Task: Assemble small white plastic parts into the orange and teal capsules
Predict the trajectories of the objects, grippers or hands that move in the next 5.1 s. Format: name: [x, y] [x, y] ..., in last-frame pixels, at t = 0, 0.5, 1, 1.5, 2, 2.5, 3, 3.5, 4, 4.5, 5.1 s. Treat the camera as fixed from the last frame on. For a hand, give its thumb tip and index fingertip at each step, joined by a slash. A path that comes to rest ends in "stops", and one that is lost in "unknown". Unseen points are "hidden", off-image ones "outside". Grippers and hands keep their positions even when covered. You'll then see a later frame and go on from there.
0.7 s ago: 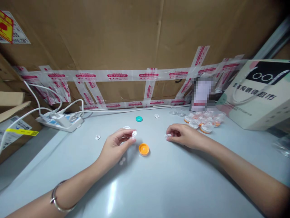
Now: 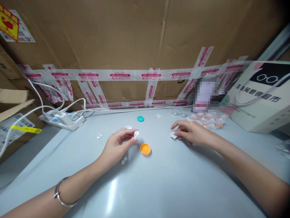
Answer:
white plastic basket holder: [136, 133] [136, 133] [137, 134] [137, 133] [138, 134] [141, 140] [141, 141] [143, 140] [142, 140] [141, 139] [144, 141]
small white perforated basket cover: [173, 134] [171, 129] [152, 131] [138, 135] [139, 136] [141, 140] [141, 141] [142, 140] [141, 140] [141, 139] [143, 141]
left hand: [136, 139]/[138, 133] [137, 138]/[137, 133] [138, 139]/[138, 135] [139, 138]/[138, 133] [138, 139]/[141, 132] [139, 144]/[144, 137] [139, 145]/[144, 137] [137, 144]/[145, 136] [137, 145]/[144, 136] [137, 144]/[143, 136] [141, 146]/[143, 143]
right hand: [174, 133]/[172, 132] [171, 128]/[174, 129] [154, 132]/[159, 134] [139, 138]/[145, 140] [142, 138]/[142, 139] [145, 141]/[141, 134] [144, 140]/[140, 135] [145, 138]/[141, 134] [145, 140]/[141, 137] [145, 138]/[138, 136] [142, 145]/[141, 143]

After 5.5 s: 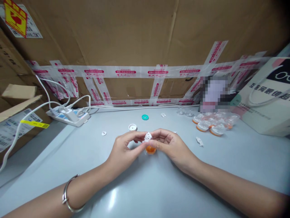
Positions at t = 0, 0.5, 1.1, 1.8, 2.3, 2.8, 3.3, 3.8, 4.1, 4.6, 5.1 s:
white plastic basket holder: [148, 137] [147, 137] [151, 140] [151, 143] [150, 143] [150, 140] [150, 141] [149, 138] [149, 137] [151, 143] hidden
small white perforated basket cover: [148, 137] [148, 137] [152, 140] [152, 143] hidden hidden hidden hidden hidden hidden hidden
clear plastic capsule cup: [180, 112] [180, 112] [180, 112] [180, 112] [180, 112] [180, 112] [182, 111] [152, 138] [151, 139] [152, 142] [152, 144]
left hand: [147, 142]/[149, 136] [146, 137]/[147, 134] [151, 157]/[149, 142] [152, 149]/[150, 144] [150, 150]/[151, 143] [148, 150]/[150, 141] [151, 153]/[151, 139] [152, 148]/[147, 140] [152, 147]/[148, 139] [154, 150]/[151, 142] [155, 153]/[154, 147]
right hand: [149, 143]/[148, 138] [150, 137]/[144, 130] [152, 142]/[146, 139] [153, 145]/[149, 143] [152, 147]/[149, 147] [181, 105]/[181, 101] [179, 109]/[178, 105] [156, 139]/[151, 133] [155, 139]/[149, 135] [156, 146]/[149, 143] [158, 150]/[151, 151]

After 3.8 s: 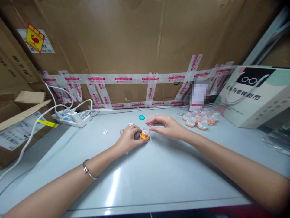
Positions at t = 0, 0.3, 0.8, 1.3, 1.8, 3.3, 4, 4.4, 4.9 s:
white plastic basket holder: [145, 132] [145, 132] [146, 135] hidden hidden [142, 119] [144, 120] [145, 121] [141, 119]
orange capsule cap: [145, 136] [145, 136] [146, 138] [147, 140] [148, 139] [144, 126] [146, 126] [147, 128] [143, 125]
clear plastic capsule cup: [146, 129] [145, 130] [147, 133] [147, 136] [148, 135] [141, 118] [143, 119] [144, 119] [140, 118]
left hand: [147, 140]/[144, 134] [148, 139]/[144, 133] [149, 141]/[147, 136] [150, 144]/[149, 139] [151, 146]/[148, 135] [146, 125]/[151, 124] [147, 127]/[151, 126] [148, 130]/[153, 129] [144, 126]/[148, 124]
right hand: [149, 130]/[145, 126] [148, 130]/[144, 127] [149, 136]/[144, 134] [151, 139]/[146, 141] [151, 137]/[146, 136] [149, 128]/[147, 125] [150, 128]/[144, 127] [152, 129]/[146, 128] [149, 127]/[146, 130]

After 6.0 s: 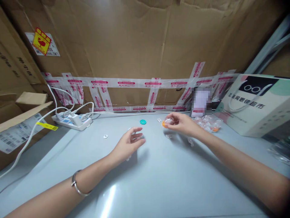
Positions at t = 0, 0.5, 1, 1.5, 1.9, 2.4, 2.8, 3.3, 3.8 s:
orange capsule cap: [165, 124] [179, 125] stops
clear plastic capsule cup: [169, 121] [182, 121] stops
flat white gear disc: [106, 136] [106, 136] [106, 136] [107, 135] [139, 141] [151, 144] stops
left hand: [146, 140]/[143, 130] [141, 135]/[141, 130] [125, 123]/[126, 121] [106, 136]/[106, 136] [139, 140]/[140, 142] [150, 144]/[152, 146] [131, 131]/[130, 128] [107, 125]/[107, 124] [105, 131]/[103, 131]
right hand: [166, 126]/[166, 123] [178, 123]/[178, 121] [176, 122]/[176, 114] [163, 134]/[160, 131] [166, 133]/[163, 131] [162, 139]/[159, 138] stops

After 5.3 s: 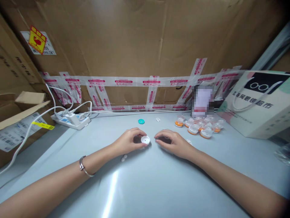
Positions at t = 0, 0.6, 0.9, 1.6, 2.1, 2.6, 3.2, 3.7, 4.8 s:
round white cap: [145, 140] [135, 130] stops
teal capsule disc: [141, 121] [141, 121] [141, 121] [145, 142] [146, 143] [145, 145] [145, 146] stops
left hand: [146, 145]/[148, 139] [137, 132]/[137, 129] [133, 133]/[134, 130] [134, 133]/[134, 130] [110, 117]/[110, 116] [102, 131]/[101, 130] [115, 134]/[117, 135] [143, 143]/[145, 146] [135, 149]/[144, 146]
right hand: [158, 141]/[154, 140] [153, 131]/[150, 129] [139, 124]/[140, 120] [146, 147]/[142, 140] [145, 148]/[143, 140] [144, 152]/[142, 142] [144, 152]/[142, 142] [142, 151]/[141, 145] [148, 146]/[144, 145]

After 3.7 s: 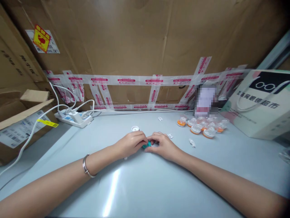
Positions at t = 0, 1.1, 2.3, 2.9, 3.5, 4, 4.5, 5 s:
tiny white gear: [128, 155] [128, 155] [128, 155] [128, 155] [128, 155] [131, 154] [140, 143] [143, 145]
left hand: [146, 142]/[148, 144] [138, 147]/[147, 145] [138, 148]/[148, 144] [139, 148]/[149, 144] [128, 154]/[134, 155] [130, 155]/[133, 156] [138, 142]/[140, 145] [140, 145]/[143, 146]
right hand: [144, 150]/[144, 143] [151, 145]/[147, 144] [150, 145]/[145, 145] [150, 146]/[146, 146] [146, 147]/[144, 140] stops

